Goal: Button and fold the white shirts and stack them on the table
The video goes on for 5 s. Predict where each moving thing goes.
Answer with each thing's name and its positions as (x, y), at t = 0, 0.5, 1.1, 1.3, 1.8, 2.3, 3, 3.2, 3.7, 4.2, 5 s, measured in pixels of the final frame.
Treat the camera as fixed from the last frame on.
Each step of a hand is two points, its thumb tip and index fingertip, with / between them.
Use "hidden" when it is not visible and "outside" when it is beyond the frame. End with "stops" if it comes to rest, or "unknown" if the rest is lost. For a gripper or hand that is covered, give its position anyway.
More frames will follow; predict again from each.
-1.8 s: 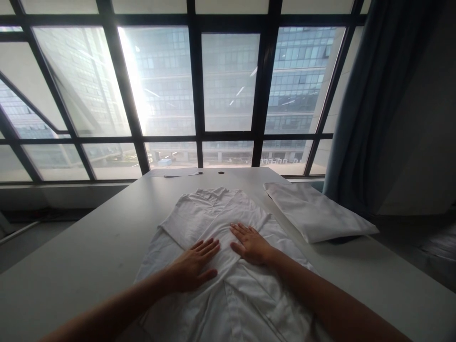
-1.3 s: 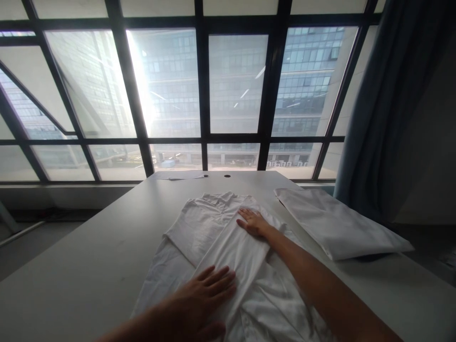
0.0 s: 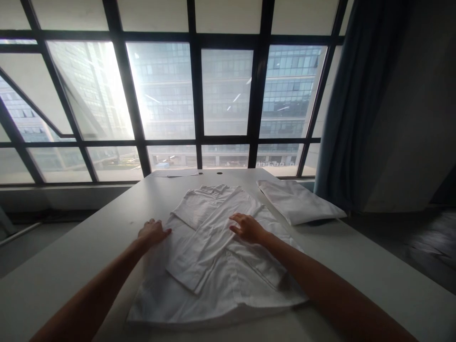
white button-up shirt: (217, 239) (217, 244) (234, 241) (234, 242) (234, 241) (235, 241) (238, 244) (238, 243) (237, 247) (234, 236) (236, 236)
left hand: (172, 230)/(164, 229) (173, 234)/(168, 233) (221, 238)/(220, 236) (220, 238)/(220, 236) (223, 235)/(224, 233) (219, 226)/(219, 224) (210, 230)/(212, 221) (210, 226)/(211, 218) (216, 221)/(214, 214) (214, 204)/(211, 199) (210, 197)/(210, 194)
right hand: (230, 228)/(228, 220) (236, 232)/(237, 233) (237, 232)/(238, 234) (237, 232)/(238, 234) (237, 232)/(238, 234) (237, 233)/(239, 235) (200, 317)/(181, 294) (201, 325)/(179, 314) (205, 295)/(196, 261) (214, 267)/(205, 240) (214, 263)/(205, 237)

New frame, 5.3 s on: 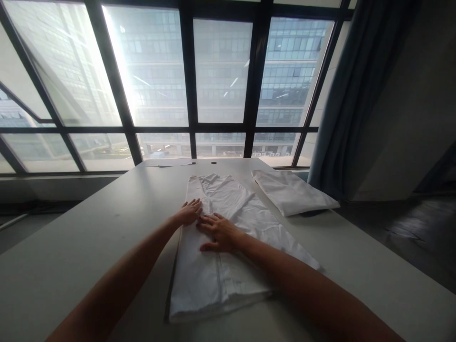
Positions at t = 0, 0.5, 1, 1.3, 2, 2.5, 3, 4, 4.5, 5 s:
white button-up shirt: (228, 233) (229, 231) (228, 230) (216, 234) (214, 235) (215, 237) (216, 242) (215, 251) (216, 241) (214, 233)
left hand: (201, 208)/(203, 202) (215, 237)/(211, 223) (215, 237)/(212, 223) (214, 235)/(211, 223) (211, 236)/(211, 223) (210, 246)/(210, 232) (210, 258)/(209, 238) (211, 224)/(211, 214) (212, 225)/(211, 211) (211, 223)/(211, 210)
right hand: (199, 248)/(197, 224) (265, 217)/(273, 214) (251, 216)/(247, 209) (225, 230)/(218, 220) (215, 241)/(211, 225) (220, 254)/(216, 233) (223, 252)/(220, 235) (214, 225)/(210, 214) (215, 200)/(217, 193) (216, 189)/(219, 181)

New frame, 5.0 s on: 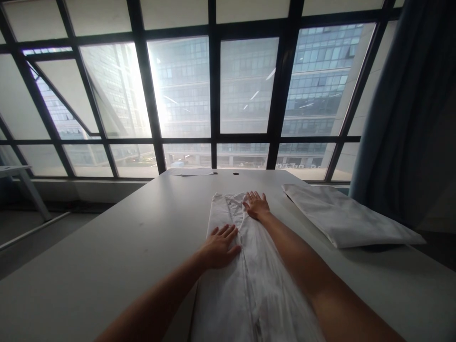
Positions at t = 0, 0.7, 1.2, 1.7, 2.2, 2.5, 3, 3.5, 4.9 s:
white button-up shirt: (242, 258) (242, 263) (246, 276) (255, 236) (240, 221) (239, 232) (240, 234) (240, 232) (251, 248)
left hand: (241, 246)/(239, 229) (219, 237)/(220, 235) (200, 297)/(212, 286) (197, 231)/(202, 235) (215, 201)/(216, 209) (213, 211)/(213, 214) (217, 211)/(215, 217) (224, 208)/(219, 203) (231, 265)/(231, 247)
right hand: (243, 203)/(246, 194) (286, 263)/(270, 250) (298, 310)/(276, 284) (314, 230)/(295, 228) (258, 197)/(256, 200) (257, 211)/(260, 207) (260, 209)/(258, 208) (249, 211)/(250, 203) (256, 302)/(243, 281)

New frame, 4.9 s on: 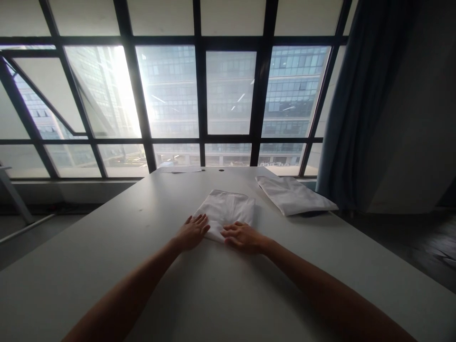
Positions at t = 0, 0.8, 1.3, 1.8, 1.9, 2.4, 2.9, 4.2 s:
white button-up shirt: (224, 216) (223, 224) (218, 222) stops
left hand: (211, 228)/(212, 219) (220, 234)/(218, 221) (200, 224)/(203, 216) (212, 225)/(212, 216) (210, 221)/(210, 215) (204, 212)/(201, 206) (204, 213)/(202, 207) (200, 224)/(192, 214)
right hand: (224, 240)/(218, 235) (227, 219)/(224, 210) (236, 213)/(244, 208) (211, 219)/(212, 211) (210, 217)/(211, 210) (208, 209)/(211, 202) (227, 204)/(234, 199) (236, 212)/(245, 208)

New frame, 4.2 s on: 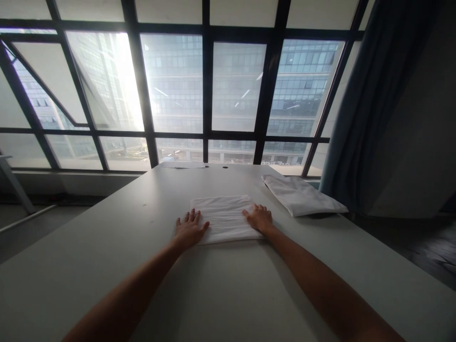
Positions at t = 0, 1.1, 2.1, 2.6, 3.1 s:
white button-up shirt: (225, 219) (231, 222) (301, 161) (303, 176) (305, 192)
left hand: (207, 222)/(199, 211) (202, 216)/(199, 203) (206, 222)/(210, 224) stops
right hand: (243, 211)/(252, 207) (250, 206)/(248, 212) (313, 156)/(314, 154) unknown

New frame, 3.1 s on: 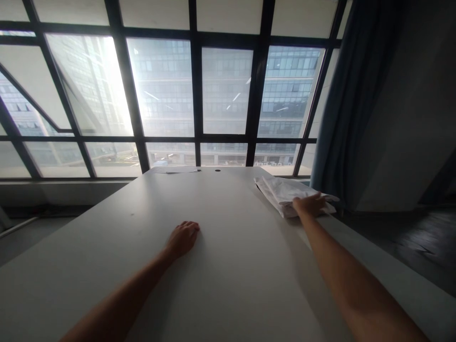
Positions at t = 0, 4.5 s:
left hand: (196, 230)/(199, 231) (194, 240)/(197, 227)
right hand: (295, 195)/(311, 189) (246, 269)/(236, 259)

